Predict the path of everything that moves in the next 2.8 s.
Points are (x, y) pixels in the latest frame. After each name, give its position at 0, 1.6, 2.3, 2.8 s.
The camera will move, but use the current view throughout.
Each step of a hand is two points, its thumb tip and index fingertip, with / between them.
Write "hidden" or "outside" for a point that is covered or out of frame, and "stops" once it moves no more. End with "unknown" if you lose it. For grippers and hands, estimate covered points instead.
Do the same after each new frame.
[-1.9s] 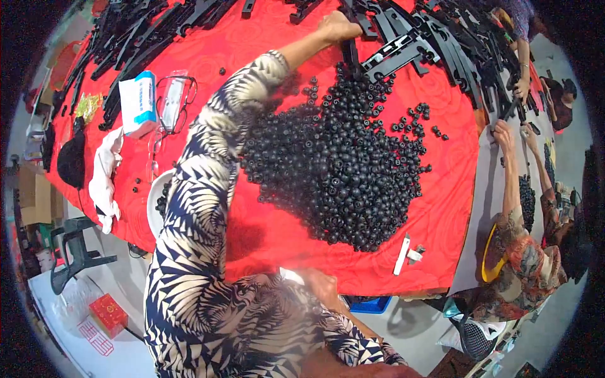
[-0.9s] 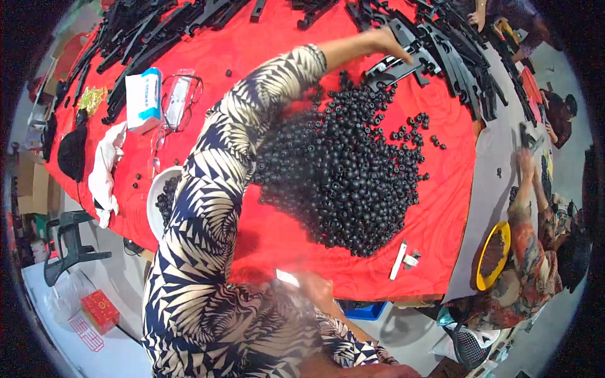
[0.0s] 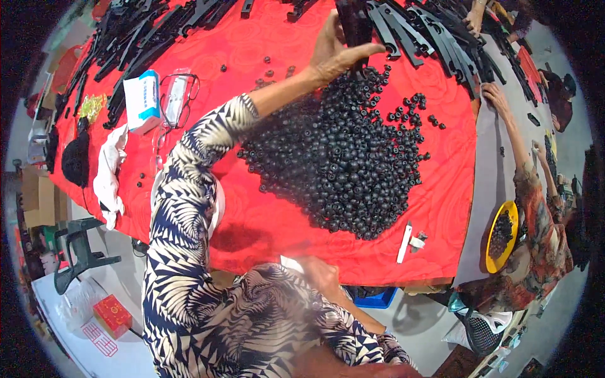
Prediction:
left hand: (372, 38)/(364, 21) (349, 12)/(364, 3) (296, 31)/(284, 22) (409, 59)/(426, 60)
right hand: (294, 270)/(299, 261) (295, 269)/(294, 261) (300, 245)/(300, 236) (313, 252)/(316, 243)

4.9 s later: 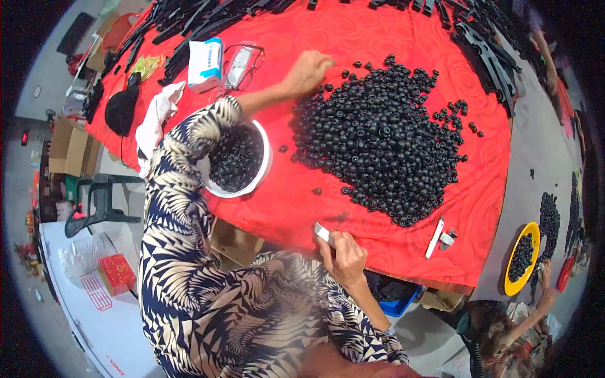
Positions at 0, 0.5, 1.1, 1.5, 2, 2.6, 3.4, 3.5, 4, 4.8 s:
white-handled craft knife: (323, 233) (320, 235) (315, 236) (309, 238) (306, 237) (301, 235) (302, 234) (301, 234) (308, 231) (306, 231)
left hand: (330, 63)/(325, 61) (405, 66)/(407, 51) (395, 95)/(407, 93) (434, 67)/(441, 64) (424, 121)/(432, 122) (455, 122)/(456, 115) (475, 146)/(474, 136) (480, 147)/(484, 133) (440, 155)/(441, 148) (430, 79)/(437, 89)
right hand: (323, 239)/(334, 236) (318, 242)/(329, 238) (318, 246)/(327, 240) (307, 248)/(317, 242) (308, 248)/(308, 235) (300, 246)/(310, 240) (304, 244)/(314, 247) (303, 245)/(314, 246) stops

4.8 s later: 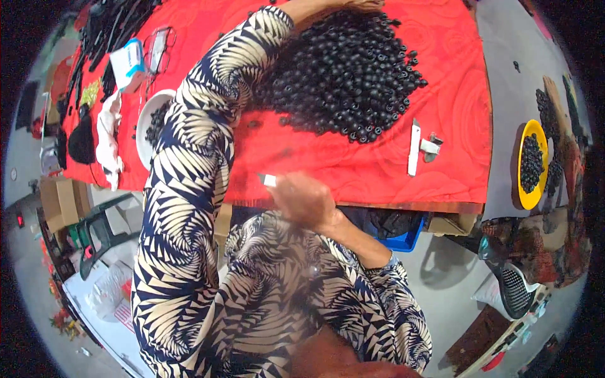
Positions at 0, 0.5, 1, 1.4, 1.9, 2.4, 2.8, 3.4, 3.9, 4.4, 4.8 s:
white-handled craft knife: (269, 180) (297, 164) (334, 165) (336, 173) (338, 157) (338, 160) (329, 164) (324, 163) (327, 166) (326, 169) (327, 172)
small black plastic bead: hidden hidden (296, 106) (301, 119) (299, 143) (302, 146) (300, 141) (301, 147) (300, 154) (302, 159) (306, 160)
left hand: outside (343, 38)/(332, 38) (299, 110)/(297, 101) (297, 123)/(299, 113) (293, 146)/(299, 134) (299, 149)/(304, 136) (293, 147)/(295, 134) (290, 151)/(297, 138) (289, 157)/(298, 146) (297, 162)/(302, 151) (301, 161)/(306, 153)
right hand: (272, 191)/(284, 190) (299, 171)/(308, 166) (331, 170)/(341, 164) (333, 180)/(342, 173) (336, 166)/(345, 156) (334, 167)/(342, 159) (327, 172)/(337, 160) (319, 170)/(332, 161) (324, 172)/(335, 164) (324, 177)/(334, 166) (326, 179)/(334, 170)

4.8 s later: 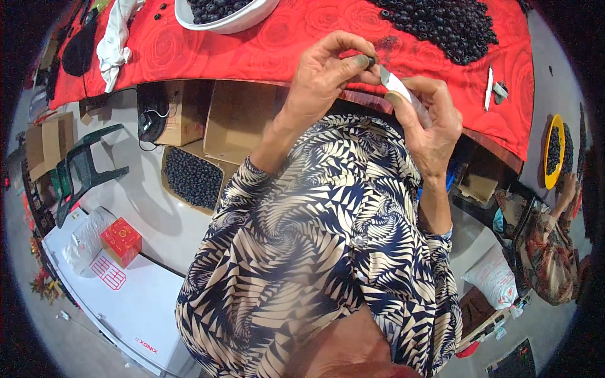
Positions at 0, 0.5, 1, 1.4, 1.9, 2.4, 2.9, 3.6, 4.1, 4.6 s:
white-handled craft knife: (397, 86) (392, 87) (392, 87) (390, 84) (390, 84) (422, 54) (434, 73) (417, 85) (413, 88) (398, 91)
small black plastic bead: (370, 61) (371, 60) (372, 63) (372, 62) (371, 63) (373, 73) (369, 60) (371, 59) (381, 60) (384, 70)
left hand: (362, 62)/(371, 52) (358, 64)/(364, 47) (357, 66)/(364, 50) (358, 65)/(364, 49) (359, 63)/(365, 50) (357, 65)/(367, 61) (351, 59)/(369, 48) (358, 53)/(368, 49) (368, 61)/(376, 51) (370, 72)/(377, 56)
right hand: (395, 95)/(408, 87) (387, 96)/(404, 87) (384, 96)/(403, 86) (383, 94)/(402, 84) (384, 94)/(403, 84) (423, 63)/(434, 62) (433, 81)/(438, 79) (415, 92)/(422, 87) (407, 96)/(419, 90) (392, 101)/(409, 93)

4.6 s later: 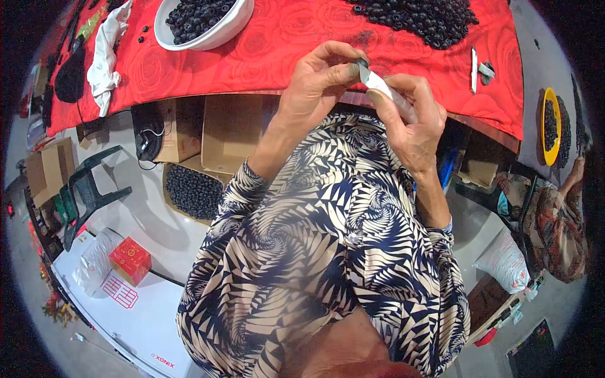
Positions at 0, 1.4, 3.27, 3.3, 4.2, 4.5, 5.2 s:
white-handled craft knife: (378, 84) (399, 78) (405, 73) (409, 74) (436, 74) (451, 76) (413, 32)
small black plastic bead: (361, 65) (363, 66) (281, 36) (263, 29) hidden hidden hidden
left hand: (347, 69)/(352, 52) (351, 65)/(358, 54) (282, 39)/(282, 32) (256, 29)/(256, 24) (351, 13)/(351, 8) (353, 12)/(354, 6) (342, 45)/(351, 42)
right hand: (373, 95)/(390, 85) (392, 81)/(404, 79) (406, 80)/(413, 78) (407, 80)/(415, 78) (432, 75)/(440, 76) (447, 74)/(456, 77) (409, 33)/(420, 37)

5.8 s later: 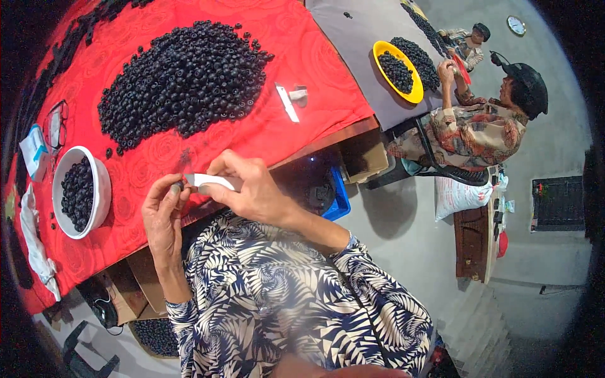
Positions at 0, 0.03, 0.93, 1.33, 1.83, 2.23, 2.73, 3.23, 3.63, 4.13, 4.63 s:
white-handled craft knife: (210, 180) (207, 184) (210, 176) (209, 178) (208, 177) (201, 182) (191, 197) (190, 199) (192, 197) (189, 198) (193, 192)
small black plastic bead: (180, 186) (178, 191) (174, 195) (178, 193) (169, 185) (168, 189) (170, 194) (171, 195) stops
left hand: (171, 193)/(172, 181) (170, 193)/(172, 182) (174, 203)/(169, 187) (178, 200)/(174, 189) (167, 190)/(162, 182) (166, 200)/(160, 189) (166, 204)/(161, 188) (164, 205)/(162, 187) (166, 204)/(164, 188) (166, 204)/(162, 192) (162, 206)/(162, 195)
right hand: (208, 188)/(212, 176) (208, 190)/(213, 177) (213, 181)/(215, 173) (211, 186)/(216, 176) (211, 181)/(215, 173) (202, 189)/(204, 177) (194, 206)/(198, 189) (192, 209)/(197, 193) (193, 207)/(197, 191) (191, 208)/(196, 191) (192, 193)/(196, 179)

